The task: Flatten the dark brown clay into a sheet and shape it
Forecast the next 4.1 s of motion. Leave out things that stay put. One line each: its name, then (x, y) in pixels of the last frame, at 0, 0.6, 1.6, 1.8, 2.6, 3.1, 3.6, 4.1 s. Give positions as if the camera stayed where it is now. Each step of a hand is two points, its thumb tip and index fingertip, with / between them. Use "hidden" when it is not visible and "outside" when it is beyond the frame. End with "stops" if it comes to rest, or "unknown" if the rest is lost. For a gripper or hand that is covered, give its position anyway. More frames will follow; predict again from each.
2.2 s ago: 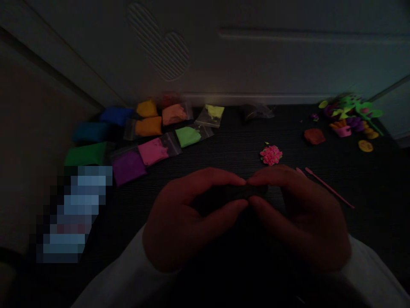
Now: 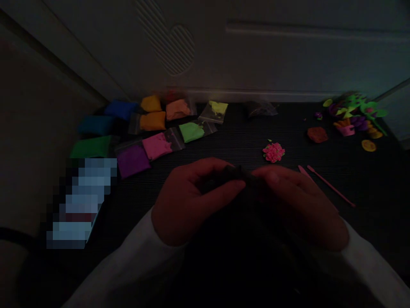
left hand: (243, 186)/(242, 178) (244, 192)/(242, 184) (244, 198)/(246, 166) (243, 196)/(245, 167) (240, 192)/(242, 158) (239, 190)/(240, 167) (237, 188)/(238, 159) (235, 183)/(232, 155)
right hand: (260, 179)/(254, 193) (259, 190)/(258, 170) (252, 202)/(248, 177) (252, 205)/(248, 177) (252, 198)/(245, 175) (250, 197)/(243, 177) (253, 199)/(244, 176) (255, 197)/(246, 175)

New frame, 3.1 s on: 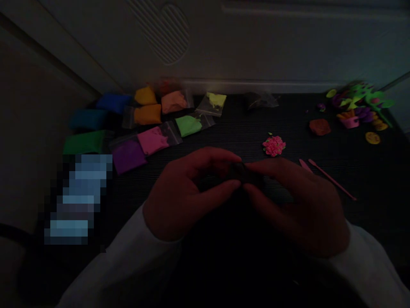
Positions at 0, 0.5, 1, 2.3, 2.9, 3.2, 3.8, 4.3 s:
left hand: (238, 184)/(240, 160) (236, 182)/(237, 151) (235, 177)/(231, 147) (237, 175)/(243, 180) (238, 176)/(240, 175) (239, 174)/(241, 169) (230, 170)/(235, 157) (234, 173)/(239, 162)
right hand: (251, 191)/(243, 171) (254, 193)/(244, 170) (255, 191)/(246, 169) (257, 186)/(251, 169) (255, 184)/(251, 167) (252, 184)/(247, 166) (257, 182)/(247, 167) (259, 182)/(249, 168)

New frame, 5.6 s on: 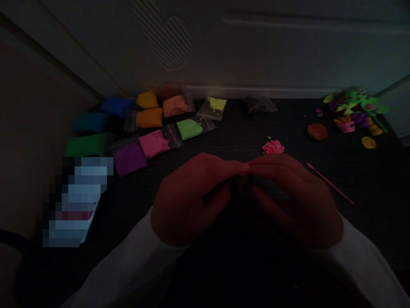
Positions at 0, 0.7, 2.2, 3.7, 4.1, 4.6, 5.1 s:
dark brown clay piece: (243, 183) (246, 173) (246, 173) (248, 178) (246, 181) (246, 179) (248, 176)
left hand: (225, 184)/(249, 167) (234, 186)/(235, 178) (236, 186)/(233, 185) (243, 198)/(236, 180) (243, 199)/(235, 188) (240, 195)/(238, 185) (240, 192)/(235, 184)
right hand: (256, 189)/(244, 174) (254, 183)/(248, 173) (251, 191)/(250, 173) (249, 193)/(247, 181) (248, 198)/(244, 184) (247, 204)/(242, 179) (246, 201)/(240, 167)

